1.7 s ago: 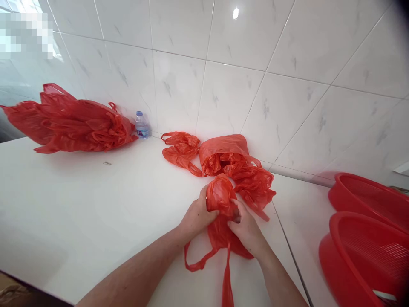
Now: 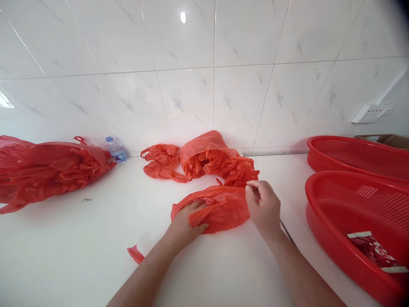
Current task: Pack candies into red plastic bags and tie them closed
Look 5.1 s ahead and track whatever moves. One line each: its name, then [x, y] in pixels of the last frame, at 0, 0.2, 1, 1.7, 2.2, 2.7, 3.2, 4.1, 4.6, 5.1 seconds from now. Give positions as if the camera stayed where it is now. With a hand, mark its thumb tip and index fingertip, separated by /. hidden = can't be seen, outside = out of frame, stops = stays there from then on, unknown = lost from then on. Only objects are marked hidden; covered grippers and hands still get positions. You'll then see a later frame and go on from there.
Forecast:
red plastic bag with long handles: [216, 210] [214, 218] [204, 217] [206, 221] [205, 220] [216, 219] stops
red plastic colander basket: [363, 235] [363, 235] [363, 235] [363, 235] [363, 235] outside outside [406, 254] stops
handful of red and white candy packets: [376, 252] [376, 252] [376, 252] [376, 252] [376, 252] [376, 252] [376, 252] [376, 252] [355, 250] [370, 226]
right hand: [247, 190]/[244, 187] [215, 211]/[211, 217] [222, 204]/[218, 211] [220, 209]/[219, 205] [219, 216]/[216, 204] [373, 271]/[373, 253] outside/[360, 283] [392, 254]/[390, 235] [355, 259]/[331, 232] [361, 231]/[366, 235]

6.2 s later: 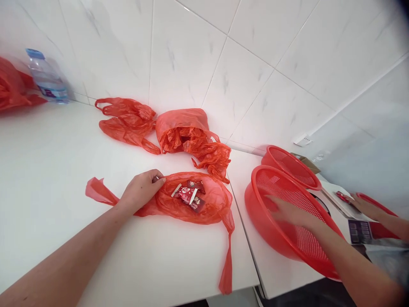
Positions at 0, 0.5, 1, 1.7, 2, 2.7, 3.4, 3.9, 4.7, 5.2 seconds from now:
red plastic bag with long handles: [192, 200] [192, 200] [193, 199] [190, 202] [191, 201] [196, 192] [175, 192] [187, 187] [191, 209] [194, 205]
small red and orange wrapped candies: hidden hidden [271, 204] [208, 192] [208, 192] hidden hidden hidden hidden hidden
left hand: [164, 179]/[163, 183] [164, 180]/[163, 184] [164, 180]/[162, 184] [164, 180]/[163, 183] [163, 178]/[163, 184] [157, 150]/[155, 159] [92, 211]/[103, 189] [166, 151]/[167, 148] [198, 161]/[189, 151] [195, 172]/[196, 169]

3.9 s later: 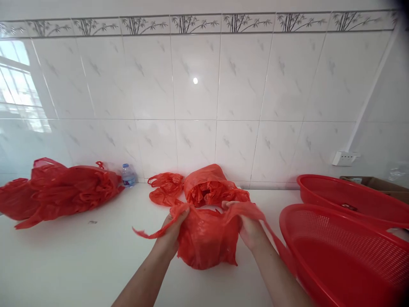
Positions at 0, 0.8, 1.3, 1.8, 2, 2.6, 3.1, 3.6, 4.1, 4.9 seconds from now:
red plastic bag with long handles: [207, 237] [213, 260] [216, 256] [214, 257] [214, 257] [216, 248] [222, 251] [132, 267] outside hidden
red plastic bag: [164, 197] [164, 197] [164, 197] [164, 197] [164, 197] [164, 197] [164, 197] [164, 197] [164, 197] [171, 221]
left hand: [187, 208]/[189, 205] [211, 211]/[206, 204] [210, 221]/[212, 219] [198, 219]/[204, 220] [202, 222]/[208, 224] [192, 221]/[193, 229] [225, 265]/[221, 230] [142, 254]/[135, 256] outside [196, 244]/[198, 242]
right hand: [234, 206]/[232, 206] [204, 235]/[198, 220] [208, 219]/[209, 221] unknown

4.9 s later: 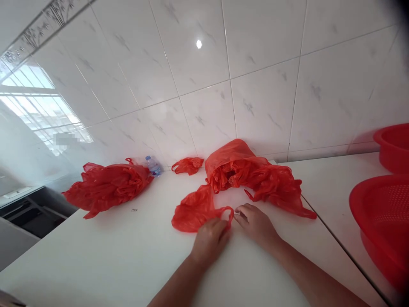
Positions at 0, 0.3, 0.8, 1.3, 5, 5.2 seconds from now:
red plastic bag: [195, 211] [210, 234] [205, 234] [212, 208] hidden [236, 241]
left hand: [226, 232]/[228, 230] [209, 217]/[208, 207] [197, 213]/[198, 212] [187, 209]/[186, 206] [220, 245]/[230, 243] [227, 243]/[238, 234]
right hand: [239, 215]/[236, 215] [237, 221]/[230, 210] [234, 245]/[229, 250] [257, 206]/[253, 195] unknown

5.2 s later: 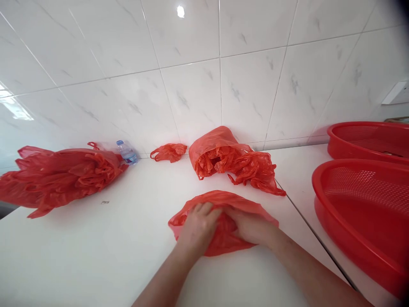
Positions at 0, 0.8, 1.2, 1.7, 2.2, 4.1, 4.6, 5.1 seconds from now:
red plastic bag: [222, 222] [229, 224] [232, 232] [229, 225] [229, 222] [234, 218] stops
handful of dark red candy packets: hidden hidden hidden hidden [376, 209] [319, 196] [323, 207] [270, 194]
left hand: [214, 224]/[224, 215] [212, 236]/[217, 214] [237, 257]/[244, 240] [203, 209]/[196, 194] [203, 207]/[199, 200] [203, 207]/[203, 203] stops

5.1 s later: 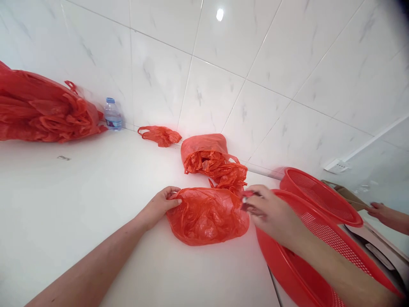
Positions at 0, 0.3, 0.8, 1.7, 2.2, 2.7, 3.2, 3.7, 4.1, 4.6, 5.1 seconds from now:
red plastic bag: [208, 216] [203, 215] [206, 214] [205, 214] [203, 215] [205, 217] [203, 214] [206, 209] [197, 218] [193, 224] [197, 222]
handful of dark red candy packets: [247, 203] [209, 208] [204, 212] [204, 212] [204, 212] [204, 212] [204, 212] hidden hidden hidden hidden
small red and gold wrapped candies: hidden hidden hidden [240, 205] [202, 201] [202, 201] [202, 201] hidden hidden hidden hidden
left hand: [183, 199]/[183, 194] [183, 200]/[183, 194] [184, 200]/[182, 193] [184, 200]/[182, 193] [183, 201]/[182, 194] [183, 203]/[181, 192] [175, 210]/[191, 211] [161, 183]/[161, 186] [161, 177]/[165, 185] [181, 197]/[183, 187] [186, 205]/[191, 206]
right hand: [256, 210]/[244, 208] [220, 209]/[209, 200] unknown

